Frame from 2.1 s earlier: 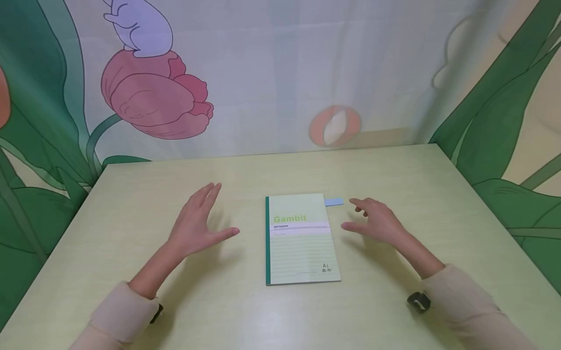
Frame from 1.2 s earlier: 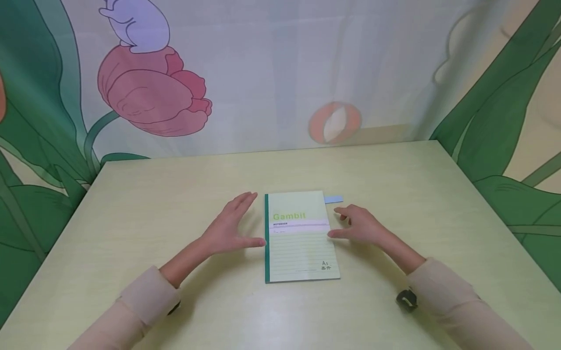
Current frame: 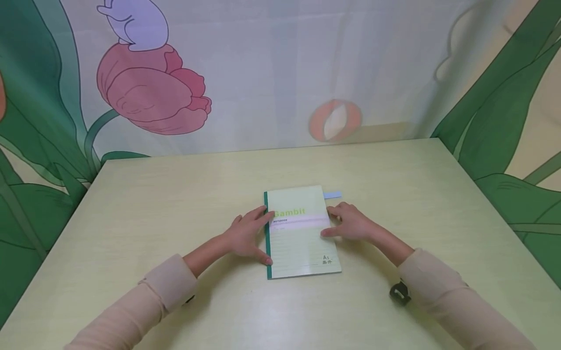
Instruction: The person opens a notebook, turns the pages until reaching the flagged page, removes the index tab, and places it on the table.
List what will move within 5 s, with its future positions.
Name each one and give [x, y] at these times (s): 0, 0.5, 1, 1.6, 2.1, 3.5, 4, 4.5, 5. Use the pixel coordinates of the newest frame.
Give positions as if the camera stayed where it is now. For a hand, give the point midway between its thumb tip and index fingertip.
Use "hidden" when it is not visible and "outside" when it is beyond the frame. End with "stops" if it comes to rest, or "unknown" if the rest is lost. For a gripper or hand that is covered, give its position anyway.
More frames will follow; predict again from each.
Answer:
light green lined notebook: [301, 231] [299, 228] [297, 228] [291, 230] [288, 231] [272, 231] [268, 231] stops
left hand: [274, 231] [278, 223] [276, 208] [265, 198] [252, 190] [224, 202] [216, 211] [212, 216] [211, 220]
right hand: [321, 218] [324, 203] [315, 194] [294, 192] [277, 194] [277, 196] [302, 196] [307, 211] [301, 222]

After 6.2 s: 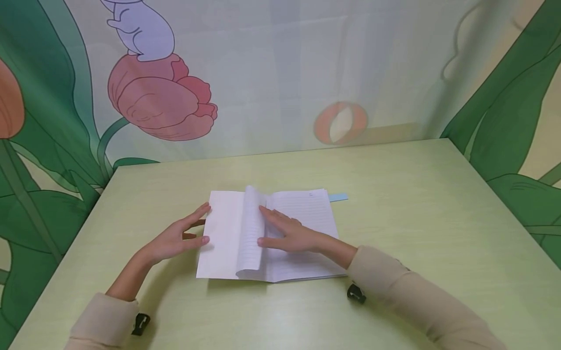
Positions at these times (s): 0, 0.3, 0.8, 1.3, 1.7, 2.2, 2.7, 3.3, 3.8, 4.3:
left hand: [217, 217] [216, 216] [221, 223] [221, 229] unknown
right hand: [262, 219] [251, 225] [245, 234] [288, 223] [318, 221] [320, 224] [315, 224] unknown

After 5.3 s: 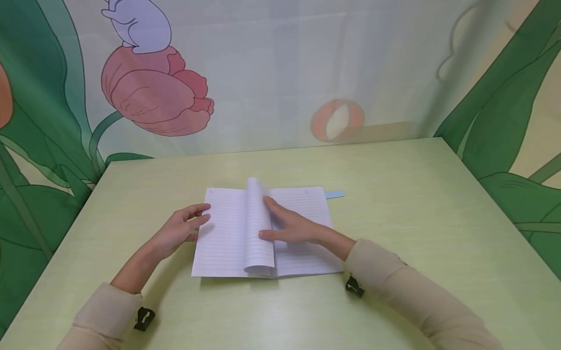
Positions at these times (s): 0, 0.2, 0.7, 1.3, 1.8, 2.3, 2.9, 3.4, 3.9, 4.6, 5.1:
left hand: [216, 208] [217, 208] [215, 205] [217, 214] [218, 215] [222, 208] [223, 209] [223, 209] [223, 209] [223, 206] [221, 198]
right hand: [264, 210] [260, 210] [244, 227] [265, 223] [304, 221] [315, 211] [314, 210] [302, 211] unknown

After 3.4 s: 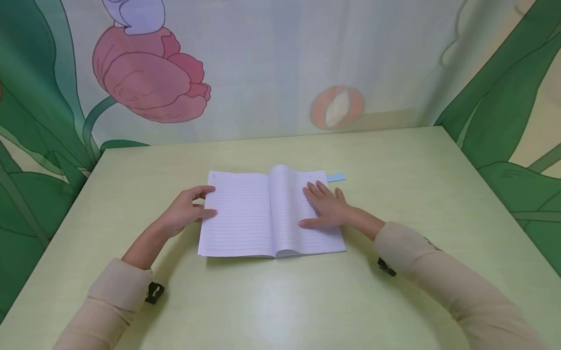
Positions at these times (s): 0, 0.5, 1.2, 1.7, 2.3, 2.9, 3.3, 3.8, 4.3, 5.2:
left hand: [221, 198] [221, 199] [221, 195] [219, 187] [220, 198] stops

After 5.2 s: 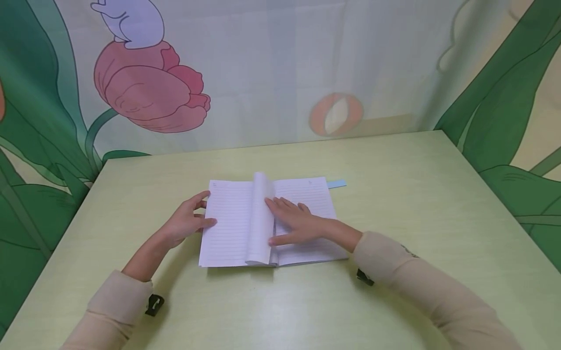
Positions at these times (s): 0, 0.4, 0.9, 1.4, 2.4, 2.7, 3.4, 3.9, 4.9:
right hand: [269, 215] [258, 220] [252, 226] [264, 231] [321, 219] [327, 221] unknown

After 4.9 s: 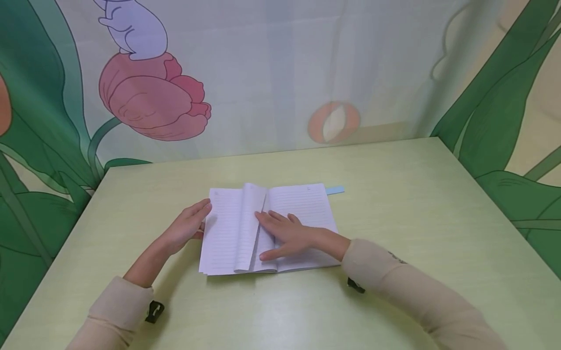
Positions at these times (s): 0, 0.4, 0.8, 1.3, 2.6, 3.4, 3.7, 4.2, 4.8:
left hand: [216, 201] [218, 200] [218, 201] [220, 211] stops
right hand: [260, 229] [255, 230] [255, 227] [261, 229] [323, 225] [318, 226] unknown

